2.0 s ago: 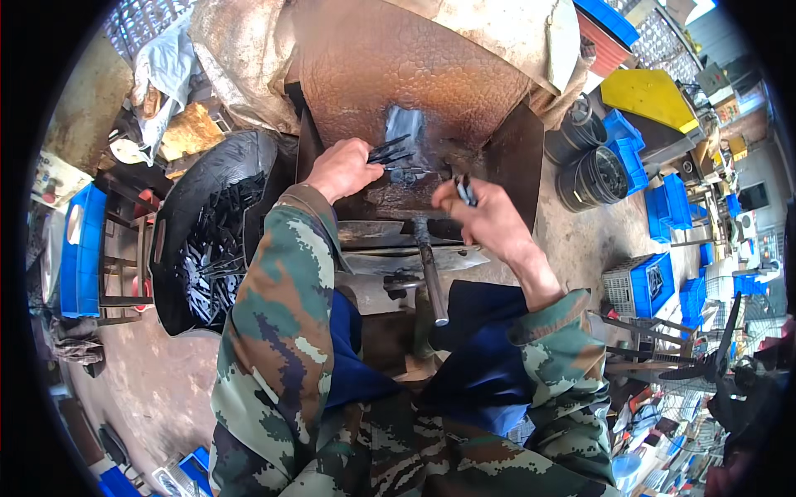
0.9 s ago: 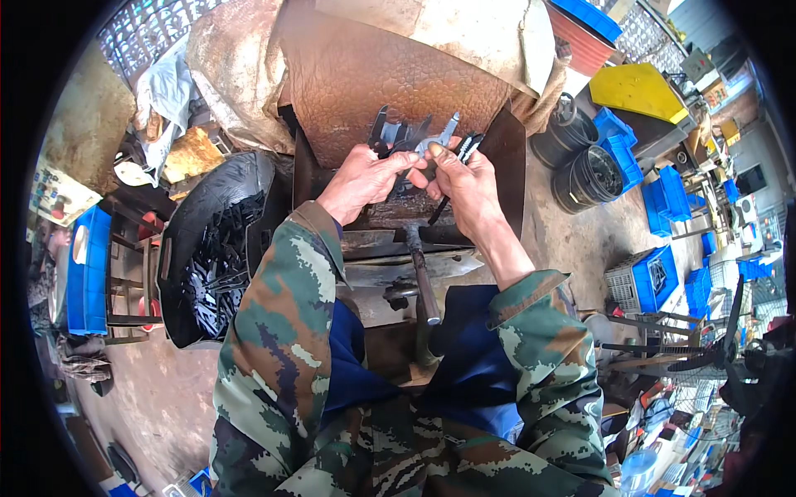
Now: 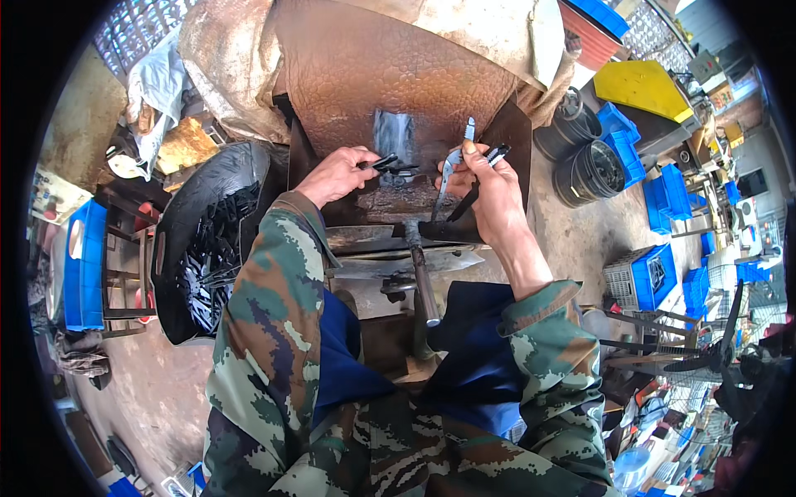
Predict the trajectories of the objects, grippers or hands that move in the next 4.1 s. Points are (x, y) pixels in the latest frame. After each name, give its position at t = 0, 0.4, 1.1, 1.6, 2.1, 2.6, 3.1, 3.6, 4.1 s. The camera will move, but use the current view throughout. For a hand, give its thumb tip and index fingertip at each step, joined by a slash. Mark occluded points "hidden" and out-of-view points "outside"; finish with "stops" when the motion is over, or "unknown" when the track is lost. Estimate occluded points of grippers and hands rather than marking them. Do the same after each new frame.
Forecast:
metal grinding jig with lever handle: (413, 236) (413, 236) (416, 232) (416, 210) (420, 134) (413, 129) stops
bunch of ground steel blanks: (480, 174) (485, 186) (439, 268) (447, 175) (452, 89) (445, 84) stops
bunch of dark steel blanks: (383, 164) (383, 168) (355, 135) (330, 121) (352, 124) (366, 120) (367, 117) (367, 113) (376, 114)
flat steel tool blank: (451, 159) (469, 173) hidden hidden hidden hidden hidden hidden hidden
left hand: (376, 175)/(378, 166) (372, 171)/(377, 165) (348, 150)/(344, 142) (338, 105)/(350, 110) (322, 87)/(384, 117) (366, 119)/(383, 114) (365, 128)/(381, 113) (363, 128)/(381, 116) (370, 106)/(389, 129)
right hand: (471, 146)/(460, 155) (485, 147)/(472, 155) (445, 274)/(422, 254) (428, 248)/(419, 222) (419, 90)/(429, 95) (411, 82)/(421, 86) stops

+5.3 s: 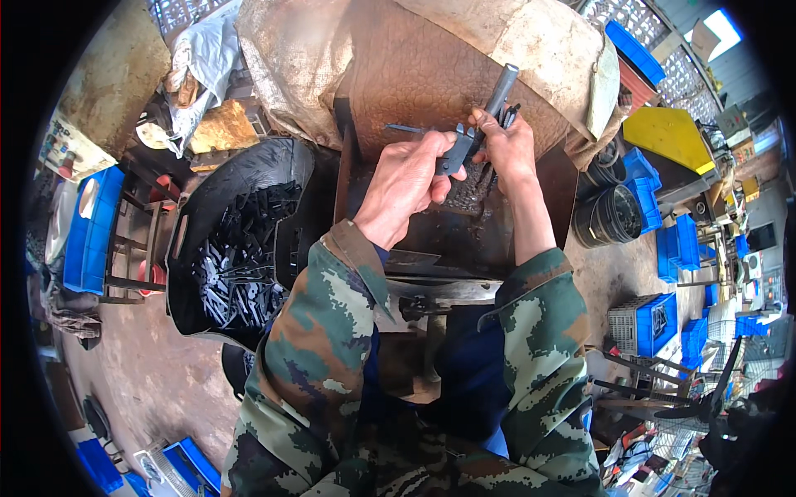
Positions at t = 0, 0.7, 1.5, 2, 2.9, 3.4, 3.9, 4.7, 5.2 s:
metal grinding jig with lever handle: (473, 162) (471, 166) (467, 163) (462, 157) (453, 157) (463, 161) (463, 163) (462, 164) (468, 167)
bunch of dark steel blanks: (456, 150) (453, 150) (458, 149) (623, 474) (631, 469) (618, 471) (618, 463) (621, 459) (610, 487)
left hand: (449, 132)/(459, 170) (439, 134)/(461, 165) (463, 139)/(474, 168) outside/(644, 446) outside/(627, 462) outside/(613, 482) outside/(618, 468) outside/(637, 477) outside

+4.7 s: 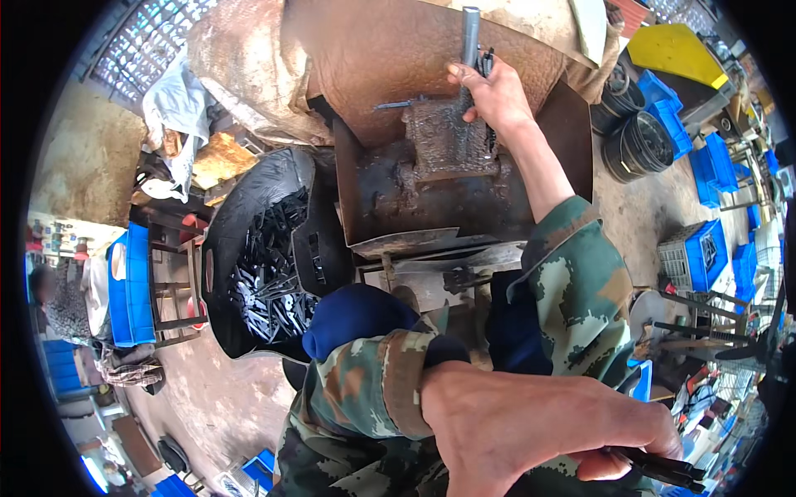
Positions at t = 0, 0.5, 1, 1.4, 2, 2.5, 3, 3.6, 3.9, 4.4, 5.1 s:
metal grinding jig with lever handle: (460, 127) (468, 128) (472, 107) (489, 201) (481, 239) (481, 239) (481, 239) (481, 239) (481, 239) (481, 239) (478, 194)
bunch of ground steel blanks: (485, 67) (497, 73) (496, 76) (509, 211) (532, 182) (544, 150) (536, 160) (554, 185) (548, 189) (527, 230) (518, 196)
bunch of dark steel blanks: (653, 465) outside (522, 150) (435, 115) (423, 168) (444, 131) (426, 126) (433, 161) (437, 163) (404, 143) (386, 110)
flat steel tool blank: hidden hidden hidden hidden (451, 173) (468, 137) (496, 161) (527, 162) (539, 174) hidden hidden
left hand: outside/(668, 486) outside (349, 123)/(550, 146) (433, 121)/(454, 96) (424, 173)/(418, 165) (454, 146)/(457, 153) (420, 144)/(430, 148) (427, 176)/(432, 164) (429, 170)/(429, 161) (395, 156)/(390, 156) (393, 126)/(390, 123)
right hand: (450, 66)/(463, 74) (460, 68)/(472, 75) (460, 84)/(467, 86) (481, 235)/(478, 211) (505, 195)/(498, 192) (522, 142)/(513, 138) (502, 146)/(496, 150) (555, 142)/(539, 152) (556, 147)/(544, 158) (508, 242)/(501, 231) (487, 216)/(485, 190)

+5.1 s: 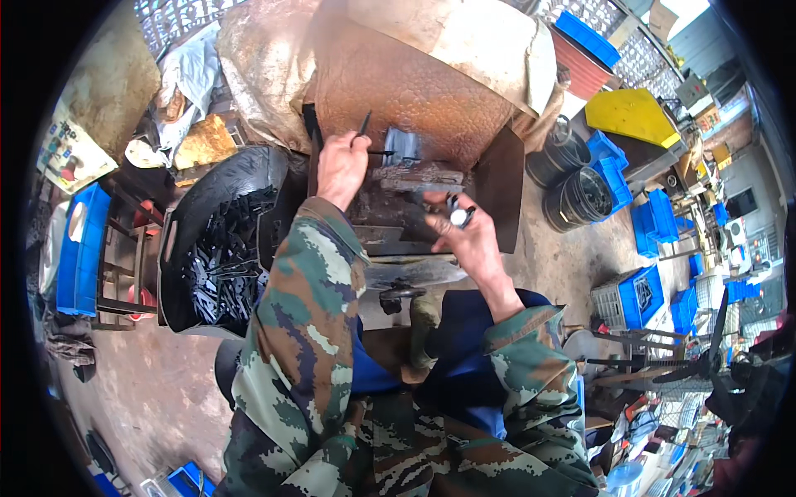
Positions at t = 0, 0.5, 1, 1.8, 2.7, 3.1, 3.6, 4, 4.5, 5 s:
metal grinding jig with lever handle: (425, 201) (423, 157) (426, 145) (430, 151) (429, 152) (424, 146) stops
bunch of ground steel blanks: (458, 206) (461, 115) (459, 105) (465, 106) (457, 106) stops
bunch of dark steel blanks: (362, 128) (380, 137) (403, 130) (418, 133) (411, 134) (401, 136) stops
left hand: (365, 142)/(362, 140) (373, 146)/(369, 142) (398, 142)/(395, 141) (407, 146)/(405, 145) (403, 145)/(401, 147) stops
right hand: (430, 220)/(431, 199) (430, 110)/(435, 114) (429, 104)/(437, 109) (435, 101)/(436, 105) (429, 103)/(434, 107) (425, 101)/(429, 106) stops

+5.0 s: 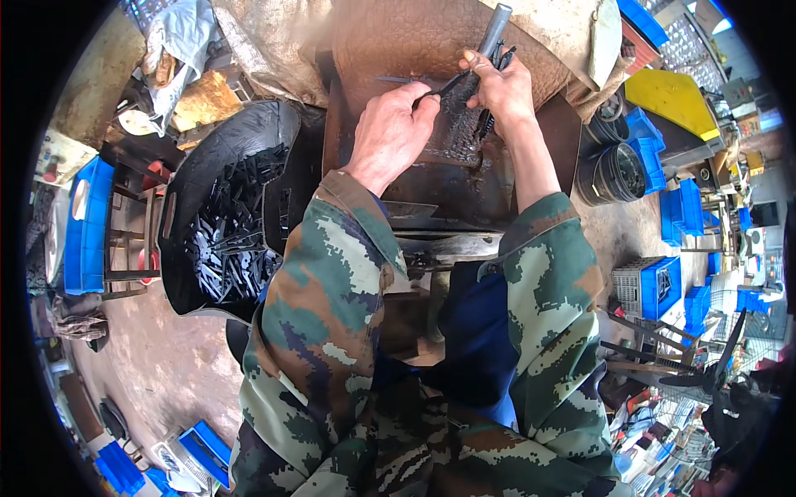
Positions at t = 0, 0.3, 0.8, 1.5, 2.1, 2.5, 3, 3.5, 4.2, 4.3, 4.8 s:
metal grinding jig with lever handle: (463, 104) (464, 106) (464, 105) (463, 108) (457, 148) (449, 215) (455, 217) stops
bunch of ground steel blanks: (501, 62) (502, 61) (504, 62) (503, 61) (507, 106) (512, 130) (518, 159) (523, 145) (543, 183) (546, 186) (537, 193)
bunch of dark steel blanks: (435, 93) (436, 93) (439, 92) (431, 88) (384, 78) (416, 102) (417, 140) (466, 119) (436, 143) (434, 137) (434, 152)
flat steel tool blank: hidden hidden hidden hidden hidden (438, 156) (438, 156) (486, 128) (519, 158) (528, 157) hidden
left hand: (434, 101)/(431, 100) (434, 100)/(432, 99) (435, 100)/(432, 101) (431, 96)/(422, 99) (396, 90)/(395, 91) (420, 112)/(412, 115) (411, 145)/(408, 140) (471, 134)/(471, 150) (419, 148)/(423, 142) (416, 143)/(421, 136) (412, 151)/(418, 144)
right hand: (465, 53)/(471, 58) (465, 52)/(471, 56) (466, 52)/(471, 56) (467, 52)/(471, 58) (468, 111)/(472, 109) (477, 261)/(453, 240) (491, 161)/(487, 162) (505, 132)/(497, 129) (544, 144)/(528, 147) (555, 145)/(537, 148) (557, 146)/(544, 151)

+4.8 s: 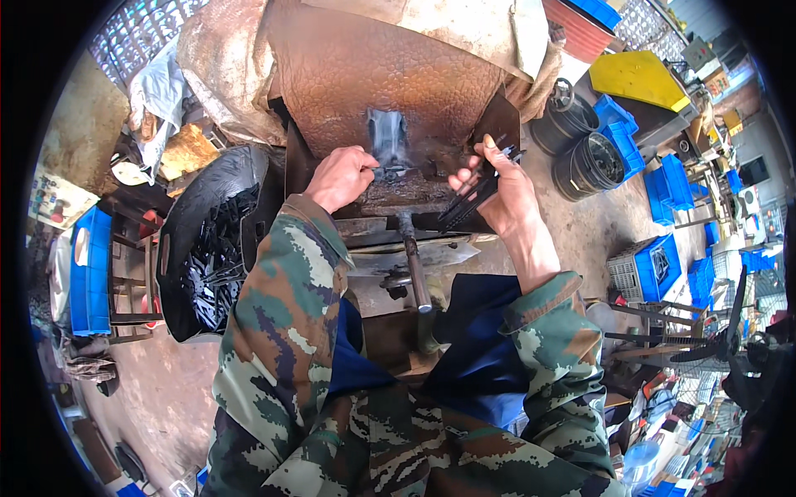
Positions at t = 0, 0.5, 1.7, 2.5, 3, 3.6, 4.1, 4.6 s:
metal grinding jig with lever handle: (407, 227) (407, 227) (412, 132) (399, 131) stops
bunch of ground steel blanks: (479, 189) (453, 228) (443, 78) (431, 76) stops
left hand: (365, 173)/(371, 166) (356, 158)/(349, 161) (377, 117)/(373, 120) (222, 263)/(219, 252) (232, 283)/(229, 269) (205, 287)/(203, 279) (214, 284)/(212, 278) (251, 241)/(249, 234)
right hand: (489, 140)/(479, 148) (440, 239)/(429, 223) (413, 72)/(414, 77) (403, 68)/(408, 72) (405, 70)/(410, 73) stops

